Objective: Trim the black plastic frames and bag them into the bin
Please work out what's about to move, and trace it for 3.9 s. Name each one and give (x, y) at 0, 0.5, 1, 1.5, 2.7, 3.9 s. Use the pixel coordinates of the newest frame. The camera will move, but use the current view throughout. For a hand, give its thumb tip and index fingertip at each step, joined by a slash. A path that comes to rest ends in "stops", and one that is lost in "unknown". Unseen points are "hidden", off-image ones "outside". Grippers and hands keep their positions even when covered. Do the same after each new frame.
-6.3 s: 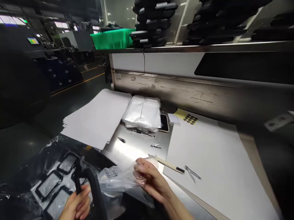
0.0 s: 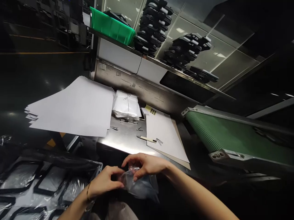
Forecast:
clear plastic bag: (140, 185) (151, 137) (156, 127) (153, 111) (139, 103) (127, 109)
large white sheet: (76, 108) (76, 108) (76, 108) (76, 108) (76, 108) (82, 115)
left hand: (123, 185)/(125, 173) (130, 139)/(129, 140) (137, 132)/(136, 132) (138, 107)/(137, 109) (132, 104)/(130, 103) outside
right hand: (136, 185)/(123, 168) (151, 129)/(146, 123) (152, 126)/(151, 119) (142, 103)/(140, 102) (129, 97)/(128, 96) (82, 147)/(69, 146)

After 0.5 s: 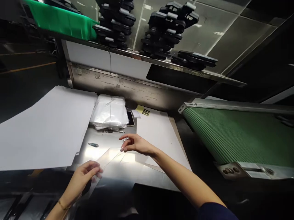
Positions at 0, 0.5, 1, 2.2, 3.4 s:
clear plastic bag: (110, 173) (129, 146) (132, 119) (119, 109) (84, 128)
large white sheet: (46, 131) (46, 131) (46, 131) (46, 131) (39, 140)
left hand: (99, 166)/(99, 166) (112, 151)/(111, 151) (117, 115)/(117, 116) (114, 109)/(112, 108) outside
right hand: (122, 150)/(119, 139) (130, 141)/(129, 131) (123, 107)/(122, 106) (110, 101)/(109, 100) (25, 192)/(3, 195)

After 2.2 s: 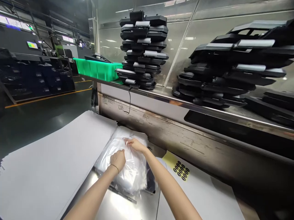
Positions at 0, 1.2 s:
clear plastic bag: (129, 164) (48, 216)
large white sheet: (53, 171) (37, 176)
right hand: (125, 142)/(124, 139) outside

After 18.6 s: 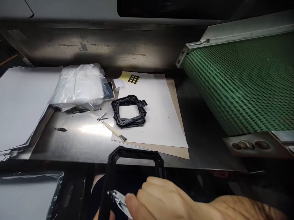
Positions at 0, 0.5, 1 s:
metal nail clippers: hidden (130, 177) (146, 155)

